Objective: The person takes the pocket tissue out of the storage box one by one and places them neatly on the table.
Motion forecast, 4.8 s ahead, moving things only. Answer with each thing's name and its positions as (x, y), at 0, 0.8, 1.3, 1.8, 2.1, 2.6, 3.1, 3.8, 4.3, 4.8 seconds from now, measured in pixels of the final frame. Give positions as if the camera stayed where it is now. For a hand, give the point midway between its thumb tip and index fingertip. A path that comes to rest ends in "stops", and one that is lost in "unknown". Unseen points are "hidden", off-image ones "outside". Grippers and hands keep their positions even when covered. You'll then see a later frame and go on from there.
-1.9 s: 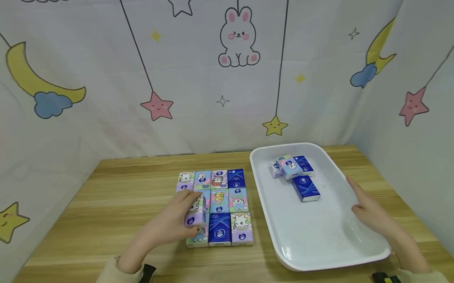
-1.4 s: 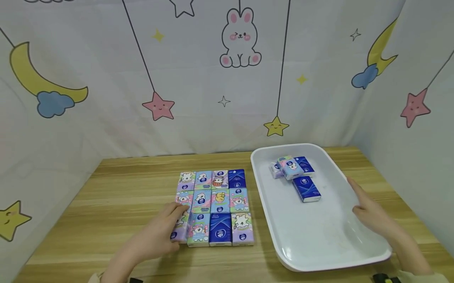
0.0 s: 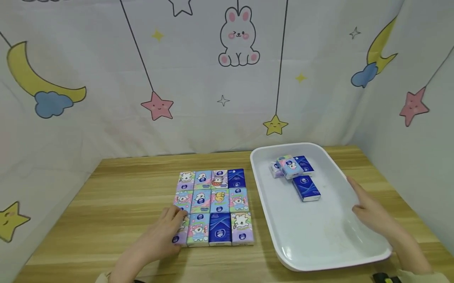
left hand: (182, 226) (200, 208) (228, 190) (246, 178) (255, 173) (269, 164) (283, 164) stops

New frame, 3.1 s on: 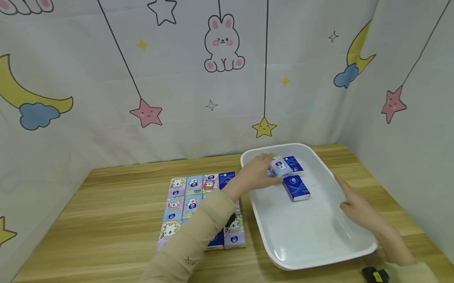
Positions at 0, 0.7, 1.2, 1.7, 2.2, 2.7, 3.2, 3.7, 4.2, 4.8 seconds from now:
light blue cartoon tissue pack: (280, 167) (281, 166) (281, 166) (281, 165) (283, 169) (271, 183) (254, 195) (244, 221) (240, 245) (239, 258)
left hand: (272, 165) (274, 165) (275, 166) (275, 166) (275, 168) (266, 182) (249, 193) (238, 219) (236, 241) (235, 253)

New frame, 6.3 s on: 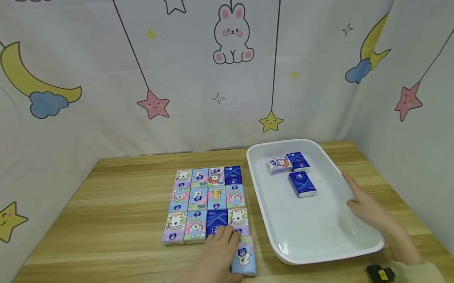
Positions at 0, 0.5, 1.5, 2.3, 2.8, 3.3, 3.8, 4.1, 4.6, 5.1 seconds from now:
left hand: (238, 253) (237, 254) (236, 253) (249, 207) (267, 187) (284, 176) (292, 183) stops

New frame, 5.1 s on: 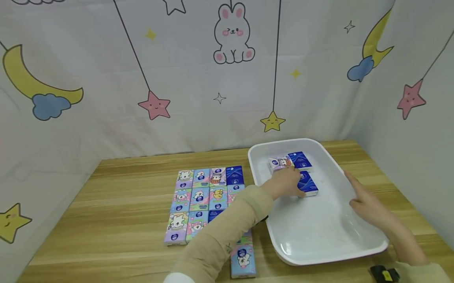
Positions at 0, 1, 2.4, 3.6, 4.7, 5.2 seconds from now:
dark blue tissue pack: (306, 183) (301, 183) (266, 212) (227, 247) (219, 255) (219, 259)
left hand: (296, 183) (292, 180) (257, 210) (220, 243) (213, 253) (214, 257)

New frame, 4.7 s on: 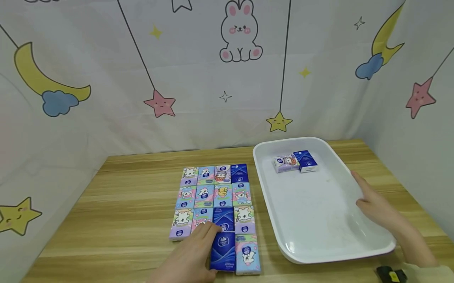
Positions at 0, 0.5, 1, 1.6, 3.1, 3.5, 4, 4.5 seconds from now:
left hand: (218, 249) (218, 254) (218, 253) (220, 254) (235, 194) (249, 182) (269, 167) (278, 160)

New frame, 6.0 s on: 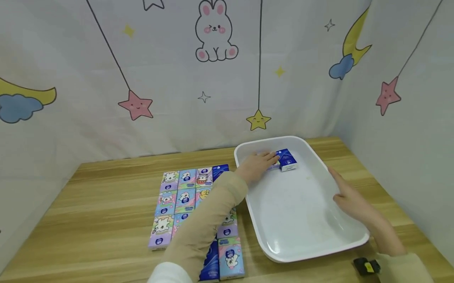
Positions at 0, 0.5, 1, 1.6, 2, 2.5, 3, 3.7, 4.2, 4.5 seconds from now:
purple tissue pack with red-hatted cartoon: (272, 166) (271, 173) (270, 182) (271, 183) (271, 189) (264, 208) (246, 223) (211, 243) (193, 255) (184, 258)
left hand: (266, 161) (267, 171) (264, 178) (266, 182) (267, 187) (262, 205) (243, 220) (210, 238) (194, 249) (186, 251)

